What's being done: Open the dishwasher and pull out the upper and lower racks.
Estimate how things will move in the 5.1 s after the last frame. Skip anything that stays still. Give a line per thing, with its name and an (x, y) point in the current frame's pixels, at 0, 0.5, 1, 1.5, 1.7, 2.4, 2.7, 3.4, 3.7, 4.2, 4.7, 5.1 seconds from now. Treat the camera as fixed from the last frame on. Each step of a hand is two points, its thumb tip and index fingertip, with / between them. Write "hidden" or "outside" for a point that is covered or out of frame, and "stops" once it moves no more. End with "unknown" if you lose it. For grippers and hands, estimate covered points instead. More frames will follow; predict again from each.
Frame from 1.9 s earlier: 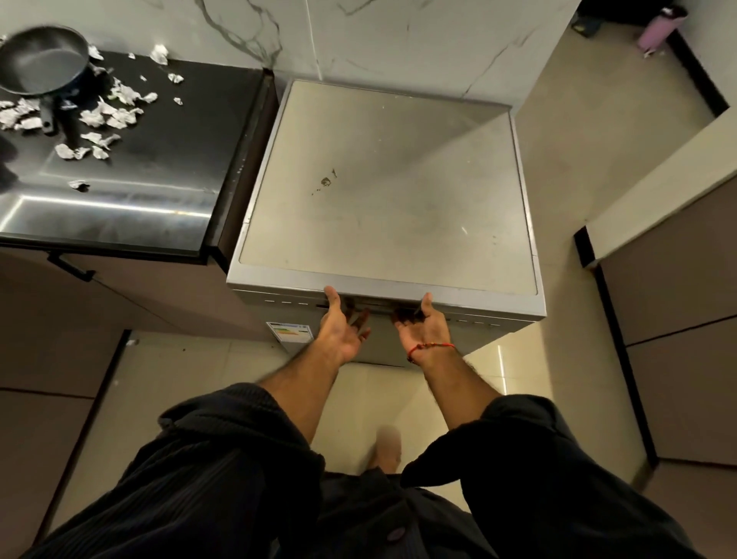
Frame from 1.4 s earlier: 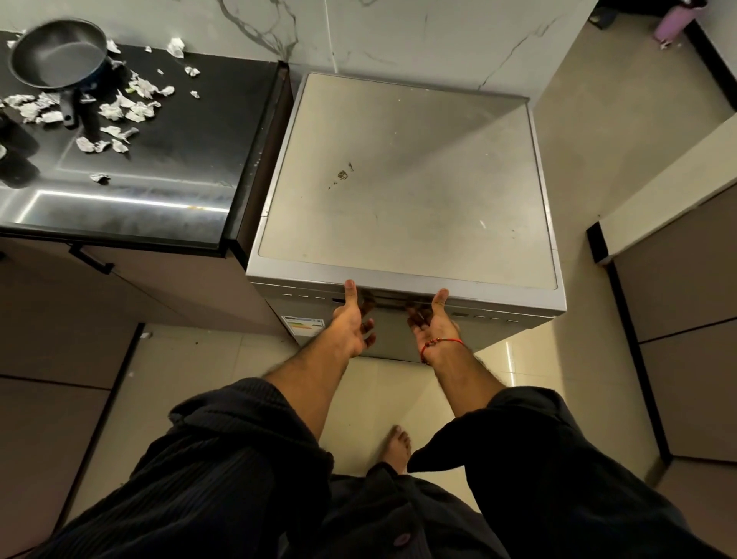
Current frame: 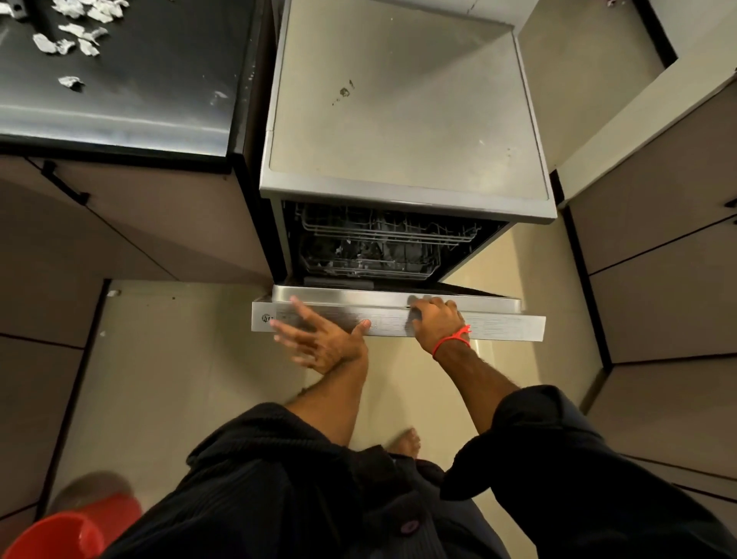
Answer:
stainless steel dishwasher door: (394, 302) (381, 327) (371, 367) (360, 367) stops
grey wire upper dishwasher rack: (386, 225) (386, 225) (386, 225) (386, 225) (386, 225) (386, 225) (386, 225) (386, 225) (381, 204) (381, 217) (385, 251) (389, 270)
left hand: (380, 311)/(300, 303) (367, 369)/(323, 332) (334, 476)/(325, 429) (312, 487)/(321, 454) (312, 483)/(320, 452) (334, 465)/(329, 438) (350, 405)/(349, 382) (340, 231)/(334, 236) (350, 228)/(346, 232) (349, 244)/(349, 245) (346, 292)/(340, 291) (352, 321)/(346, 316)
right hand: (415, 321)/(412, 304) (413, 362)/(429, 326) (392, 455)/(406, 424) (387, 485)/(384, 452) (383, 480)/(380, 449) (381, 449)/(378, 438) (393, 389)/(388, 381) (420, 236)/(418, 244) (408, 230)/(406, 236) (408, 248)/(401, 246) (413, 294)/(409, 292) (418, 318)/(417, 318)

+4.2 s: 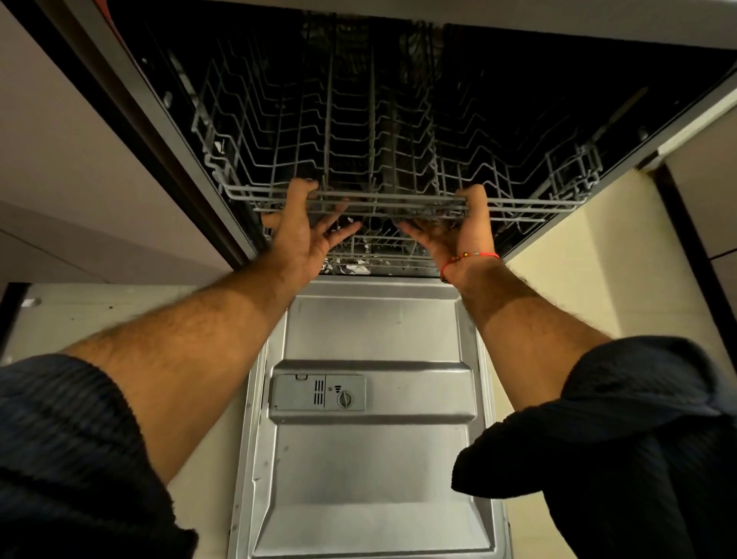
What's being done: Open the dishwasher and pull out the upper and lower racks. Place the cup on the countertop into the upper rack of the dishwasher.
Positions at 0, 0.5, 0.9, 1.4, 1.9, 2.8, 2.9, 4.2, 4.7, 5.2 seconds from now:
grey wire upper dishwasher rack: (389, 136) (397, 198) (408, 234) (412, 307) (413, 347) stops
left hand: (325, 190)/(329, 195) (316, 284)/(313, 284) (325, 349)/(321, 334) (310, 476)/(318, 440) (285, 539)/(301, 506) outside outside unknown
right hand: (445, 193)/(431, 198) (460, 285)/(451, 283) (475, 337)/(470, 337) (499, 478)/(494, 456) (480, 532)/(480, 529) outside outside unknown

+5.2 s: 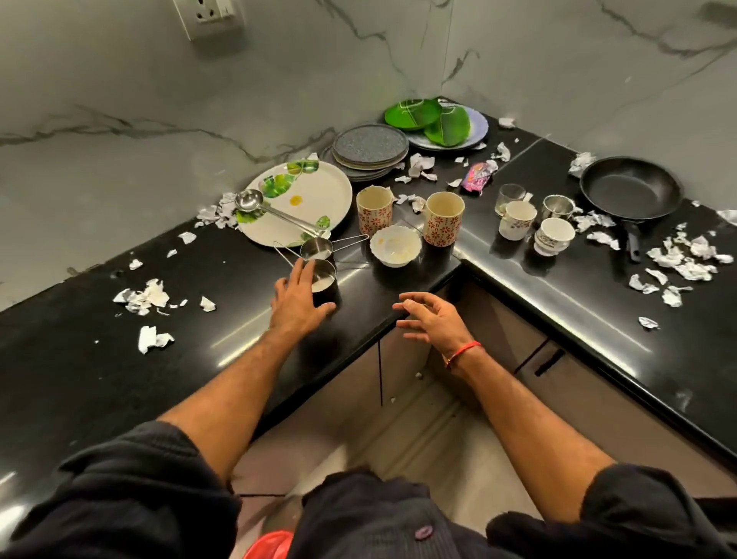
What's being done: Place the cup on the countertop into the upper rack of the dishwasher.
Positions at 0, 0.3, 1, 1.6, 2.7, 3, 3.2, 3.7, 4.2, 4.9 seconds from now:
steel measuring cup with wire handle: (321, 280) (324, 281) (570, 344) outside outside outside outside outside stops
left hand: (333, 307)/(312, 262) (338, 297)/(318, 255) (560, 322)/(555, 350) outside outside outside outside outside outside (443, 288)/(444, 269)
right hand: (405, 300)/(400, 296) (402, 284)/(399, 279) (557, 349)/(596, 345) outside outside outside outside outside outside (473, 290)/(468, 283)

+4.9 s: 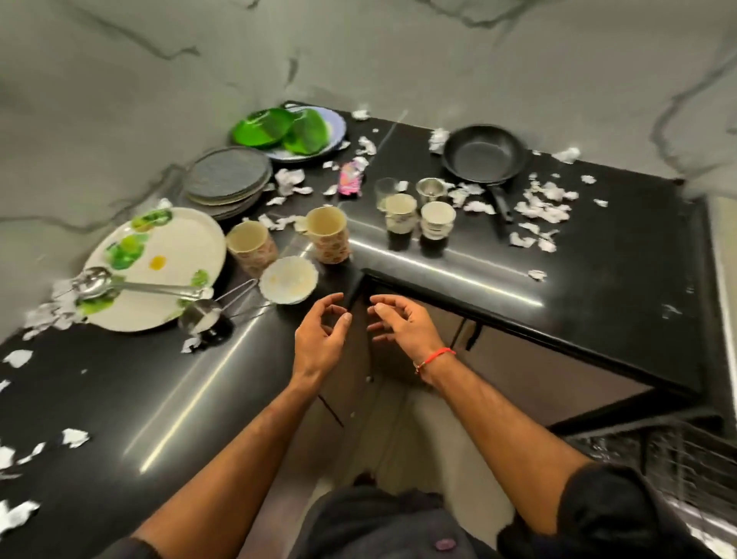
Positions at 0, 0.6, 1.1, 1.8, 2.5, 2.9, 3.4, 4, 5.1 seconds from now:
steel measuring cup with wire handle: (200, 317) (197, 311) (200, 311) (473, 329) outside outside outside outside outside
left hand: (349, 315)/(343, 294) (224, 332)/(208, 303) (220, 314)/(214, 302) (482, 307)/(497, 302) outside outside outside outside (628, 457)/(649, 442)
right hand: (378, 308)/(371, 302) (311, 294)/(305, 290) (316, 299)/(312, 281) (562, 323)/(553, 320) outside outside outside outside (735, 498)/(717, 477)

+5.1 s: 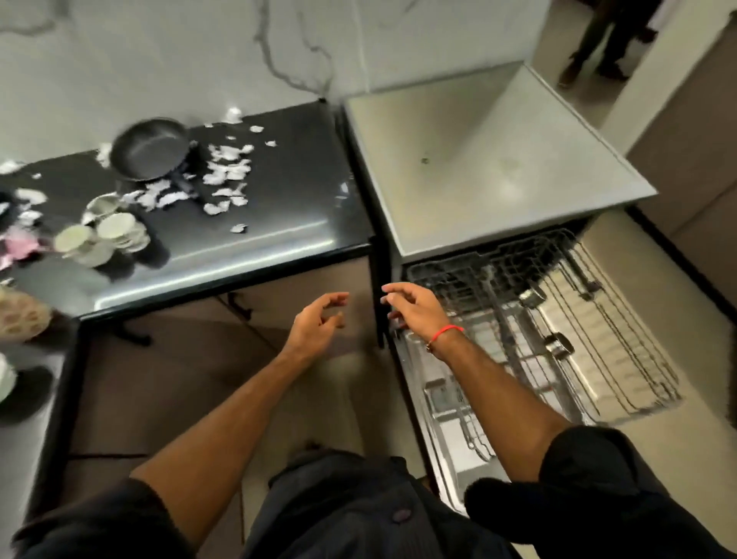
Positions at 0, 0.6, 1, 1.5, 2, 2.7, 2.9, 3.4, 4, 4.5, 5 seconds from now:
small white scalloped bowl: (5, 378) (5, 378) (1, 377) (90, 347) (294, 313) (500, 335) (526, 334) (570, 316) stops
left hand: (332, 319)/(340, 300) (65, 374)/(65, 354) outside (6, 371)/(12, 358) (257, 305)/(273, 311) (510, 316)/(500, 302) (533, 311)/(530, 304) (578, 296)/(570, 288) (563, 298)/(564, 291) (519, 309)/(529, 301) (386, 307)/(395, 297)
right hand: (387, 300)/(379, 293) (130, 335)/(117, 335) (19, 370)/outside (75, 357)/(75, 312) (295, 311)/(307, 289) (529, 327)/(535, 326) (552, 322)/(558, 333) (584, 300)/(595, 314) (579, 306)/(589, 306) (571, 329)/(567, 320) (430, 293)/(423, 287)

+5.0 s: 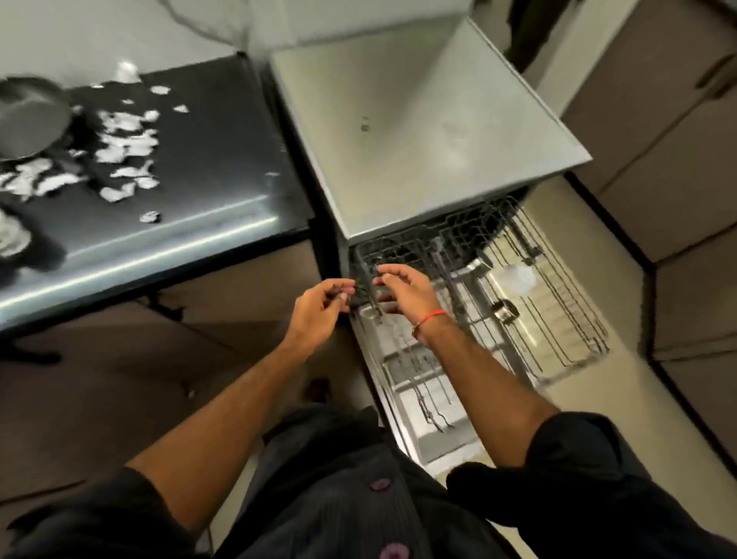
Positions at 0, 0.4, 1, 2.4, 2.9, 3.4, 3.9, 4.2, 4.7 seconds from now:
cream mug with red flowers: outside outside outside outside (233, 307) (398, 281) (397, 280) (393, 283) (389, 275)
left hand: (333, 298)/(343, 286) (121, 301)/(125, 287) outside outside/(30, 314) (217, 274)/(217, 336) (373, 275)/(367, 271) (381, 279)/(378, 271) (380, 285)/(378, 276) (346, 286)/(351, 279)
right hand: (379, 280)/(372, 274) (169, 275)/(158, 271) outside outside (202, 325)/(248, 274) (378, 288)/(412, 267) (383, 293)/(403, 269) (384, 297)/(398, 272) (391, 289)/(390, 280)

